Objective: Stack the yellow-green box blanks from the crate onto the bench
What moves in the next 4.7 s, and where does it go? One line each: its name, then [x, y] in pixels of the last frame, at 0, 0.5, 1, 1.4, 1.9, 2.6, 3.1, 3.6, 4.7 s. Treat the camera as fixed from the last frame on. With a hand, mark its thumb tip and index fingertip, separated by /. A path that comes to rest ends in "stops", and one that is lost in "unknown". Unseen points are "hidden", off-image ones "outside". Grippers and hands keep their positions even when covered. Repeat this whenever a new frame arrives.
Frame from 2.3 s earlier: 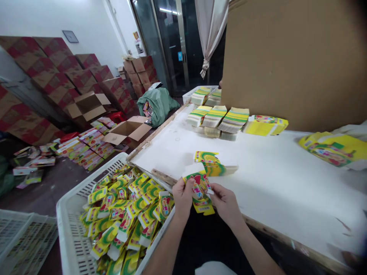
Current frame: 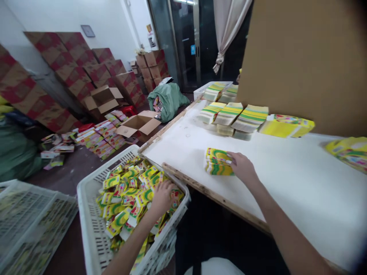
yellow-green crayon box: [218, 157] [220, 155] [219, 156] [224, 154] [222, 169] [220, 171] [220, 171] [223, 171] [208, 190]
left hand: [175, 196]/[175, 184] [156, 190]/[155, 182] unknown
right hand: [234, 161]/[227, 152] [230, 160]/[229, 153] [233, 163]/[229, 156] [237, 162]/[237, 156] [236, 180]/[236, 172] [231, 183]/[235, 175] [230, 182]/[235, 175] [232, 182]/[236, 173] [219, 203]/[219, 191]

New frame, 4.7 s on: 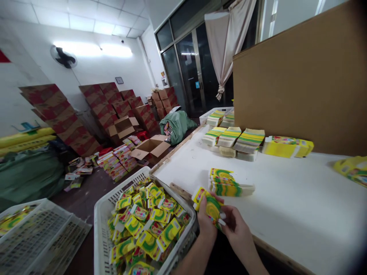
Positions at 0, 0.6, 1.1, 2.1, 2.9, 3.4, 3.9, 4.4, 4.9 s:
yellow-green crayon box: [209, 205] [210, 206] [206, 206] [196, 209] [213, 199] [214, 198] [210, 206] [208, 218] [202, 222]
left hand: [205, 197]/[213, 196] [207, 198]/[216, 198] [202, 198]/[210, 199] [193, 197]/[200, 204] [205, 191]/[208, 194] [201, 188]/[201, 188] [218, 230]/[210, 202] [219, 239]/[210, 205] [215, 241]/[206, 207]
right hand: [222, 222]/[222, 210] [223, 224]/[226, 209] [217, 226]/[218, 207] [204, 232]/[199, 211] [220, 206]/[215, 201] [223, 204]/[216, 197] [220, 212]/[214, 202] [212, 209]/[209, 198] unknown

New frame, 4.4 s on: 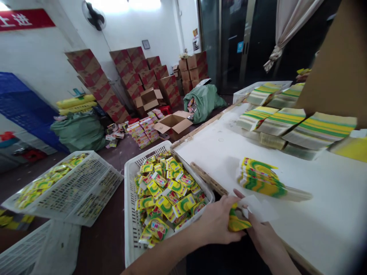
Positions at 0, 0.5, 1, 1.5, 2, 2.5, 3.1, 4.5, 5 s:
yellow-green crayon box: [241, 217] [235, 216] [245, 192] [238, 191] [232, 195] [229, 199] hidden [186, 205] [186, 205]
yellow-green crayon box: hidden hidden hidden hidden hidden [255, 168] [259, 168] [257, 175] [259, 172]
left hand: [246, 239]/[241, 199] [240, 238]/[234, 199] [245, 191]/[230, 170] [218, 178]/[221, 177] [204, 184]/[218, 177] [217, 186]/[227, 185] [183, 183]/[189, 181] outside [264, 220]/[267, 221]

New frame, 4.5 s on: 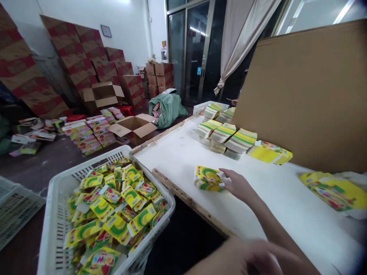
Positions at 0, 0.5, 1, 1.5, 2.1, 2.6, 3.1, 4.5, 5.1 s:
yellow-green crayon box: [209, 175] [210, 172] [192, 198] [196, 210] [191, 206] [205, 197] [211, 223] hidden [127, 187]
left hand: outside/[282, 256] [213, 213]/[214, 214] [184, 190]/[191, 183] [201, 208]/[201, 198] [181, 192]/[191, 193] [197, 202]/[185, 179] [215, 234]/[213, 203] unknown
right hand: [225, 182]/[219, 170] [222, 183]/[219, 172] [204, 214]/[208, 202] [201, 218]/[205, 204] [196, 229]/[194, 205] [221, 205]/[210, 198] [212, 208]/[208, 192] [215, 189]/[215, 176] [219, 185]/[220, 176]

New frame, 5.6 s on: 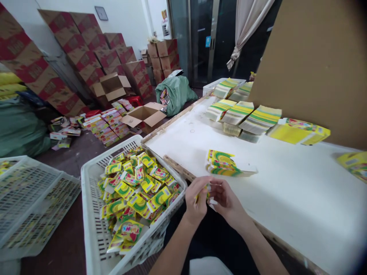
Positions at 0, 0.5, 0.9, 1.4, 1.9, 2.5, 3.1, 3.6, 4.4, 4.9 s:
yellow-green crayon box: [203, 194] [209, 195] [201, 189] [200, 192] [208, 192] [217, 196] [223, 201] [194, 189] [193, 190] [162, 189]
left hand: [204, 186]/[211, 179] [208, 194]/[215, 185] [194, 182]/[201, 176] [187, 183]/[200, 182] [197, 178]/[199, 179] [227, 214]/[217, 184] [229, 218]/[222, 189] [192, 183]/[192, 175] [180, 182]/[193, 178] [153, 180]/[160, 178]
right hand: [210, 202]/[212, 184] [214, 199]/[219, 187] [214, 204]/[215, 181] [204, 210]/[205, 195] [219, 198]/[213, 196] [229, 200]/[232, 183] [220, 202]/[218, 180] [208, 206]/[215, 183] [204, 204]/[206, 186] [237, 166]/[233, 157]

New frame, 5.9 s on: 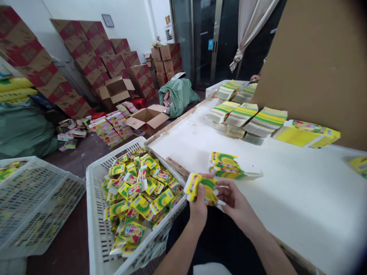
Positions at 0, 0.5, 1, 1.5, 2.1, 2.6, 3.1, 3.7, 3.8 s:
yellow-green crayon box: [202, 189] [209, 193] [220, 197] [226, 206] [208, 193] [188, 189] hidden hidden hidden
yellow-green crayon box: hidden hidden hidden hidden [225, 161] [225, 161] [228, 159] [209, 195] [206, 190]
left hand: [201, 183]/[206, 178] [201, 186]/[202, 182] [227, 219]/[219, 180] [225, 220]/[226, 191] [191, 178]/[192, 173] [177, 177]/[176, 174] [191, 180]/[189, 174] [207, 190]/[214, 183] [196, 184]/[205, 178]
right hand: [217, 204]/[218, 186] [220, 201]/[214, 194] [230, 201]/[225, 192] [223, 204]/[225, 180] [219, 206]/[215, 188] [219, 197]/[222, 173] [242, 170]/[240, 162] [222, 207]/[223, 194] [221, 205]/[221, 192]

